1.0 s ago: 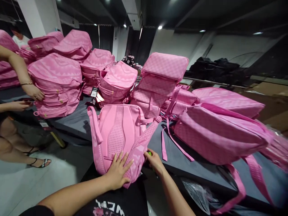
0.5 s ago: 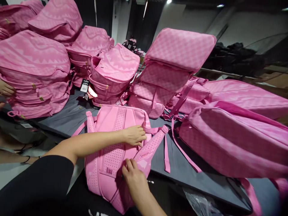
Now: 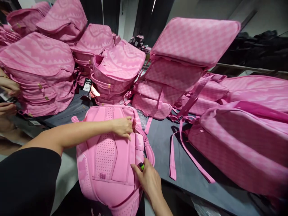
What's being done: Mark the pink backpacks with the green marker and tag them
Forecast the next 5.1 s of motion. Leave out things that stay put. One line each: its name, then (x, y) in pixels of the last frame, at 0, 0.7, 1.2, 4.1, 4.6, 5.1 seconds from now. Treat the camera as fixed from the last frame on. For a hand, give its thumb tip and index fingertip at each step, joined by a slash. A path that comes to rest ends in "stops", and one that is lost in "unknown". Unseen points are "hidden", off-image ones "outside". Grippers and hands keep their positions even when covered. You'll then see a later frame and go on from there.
pink backpack: (110, 157) (116, 159) (115, 152) (113, 141) (109, 165) (109, 172)
green marker: (142, 167) (167, 171) (153, 152) hidden hidden (134, 164)
left hand: (130, 138)/(127, 131) (133, 146)/(133, 137) (135, 145)/(132, 141) (127, 138)/(131, 130) (121, 160)/(119, 149) (118, 140)/(129, 128)
right hand: (136, 164)/(141, 164) (156, 162)/(156, 163) (144, 142)/(145, 146) unknown

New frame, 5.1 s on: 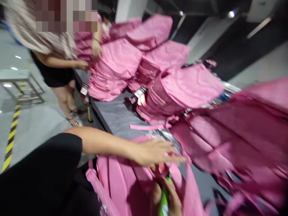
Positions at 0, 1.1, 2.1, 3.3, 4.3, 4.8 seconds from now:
pink backpack: (137, 183) (149, 198) (145, 188) (146, 186) (150, 194) (151, 202)
green marker: (165, 197) (174, 171) (181, 188) (164, 178) (153, 171) (154, 169)
left hand: (160, 161)/(181, 160) (156, 163)/(175, 154) (153, 161)/(170, 152) (156, 160)/(171, 153) (141, 155)/(167, 146) (140, 149)/(164, 147)
right hand: (153, 181)/(158, 178) (159, 165)/(172, 158) (178, 185)/(176, 177) (162, 177)/(155, 172) (153, 172)/(150, 163) (152, 168)/(149, 158)

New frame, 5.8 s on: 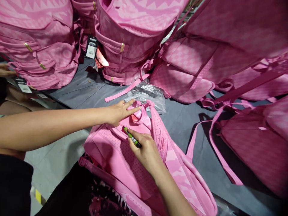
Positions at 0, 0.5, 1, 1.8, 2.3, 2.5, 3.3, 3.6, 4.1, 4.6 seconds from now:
pink backpack: (144, 165) (143, 161) (140, 160) (134, 156) (137, 141) (136, 140) (136, 172) (133, 175) (130, 167) (124, 160)
green marker: (132, 137) (126, 133) (125, 133) (211, 157) (165, 110) hidden hidden hidden (152, 143) hidden
thin dark metal tool: hidden hidden hidden hidden hidden (141, 99) (152, 138) (139, 135) hidden hidden
left hand: (115, 121)/(141, 108) (115, 120)/(140, 107) (116, 119)/(140, 107) (107, 123)/(132, 112) (109, 121)/(130, 112) (112, 119)/(131, 111) (122, 126)/(143, 111) (116, 131)/(113, 109) (113, 136)/(110, 118) (112, 136)/(109, 118)
right hand: (129, 138)/(125, 129) (125, 134)/(120, 127) (124, 134)/(121, 127) (184, 134)/(178, 126) (145, 103)/(145, 99) (141, 104)/(145, 99) (153, 137)/(147, 136) (140, 135)/(134, 133) (127, 136)/(126, 139) (118, 130)/(116, 134)

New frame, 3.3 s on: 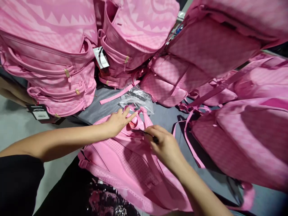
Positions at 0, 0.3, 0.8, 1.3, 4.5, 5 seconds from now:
pink backpack: (133, 165) (131, 167) (127, 161) (122, 156) outside outside
pink backpack: (137, 30) (137, 30) (137, 30) (137, 30) (143, 25) outside
thin dark metal tool: (146, 134) (135, 133) hidden hidden hidden hidden
left hand: (119, 126)/(137, 113) (114, 130)/(112, 111) (110, 135)/(107, 119) (109, 136)/(107, 119) (146, 52)/(143, 43) unknown
right hand: (147, 134)/(142, 134) (136, 133)/(131, 131) (124, 135)/(122, 137) (116, 130)/(114, 133) unknown

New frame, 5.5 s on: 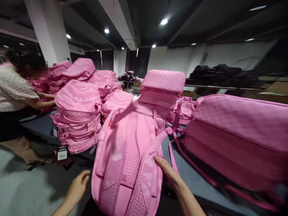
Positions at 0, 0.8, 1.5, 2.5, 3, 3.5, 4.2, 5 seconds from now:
pink backpack: (128, 165) (124, 164) (120, 148) (122, 150) (123, 152) (124, 156) (122, 150) (124, 148)
green marker: hidden hidden hidden (149, 149) (140, 151) (159, 153) (156, 149) (156, 147)
left hand: (94, 163)/(93, 158) (139, 149)/(142, 146) (140, 142)/(138, 137) unknown
right hand: (152, 153)/(146, 156) (145, 161)/(145, 160) (147, 159)/(145, 157) (152, 132)/(156, 130) (140, 142)/(136, 142) (152, 147)/(153, 148) (149, 146)/(149, 148) (148, 144)/(148, 148)

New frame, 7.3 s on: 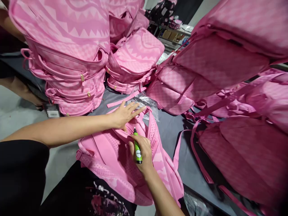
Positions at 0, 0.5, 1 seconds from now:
pink backpack: (128, 156) (126, 152) (126, 147)
green marker: (137, 147) (144, 126) (141, 123)
right hand: (131, 143)/(130, 138) (136, 128)/(143, 119) (136, 128)/(142, 116)

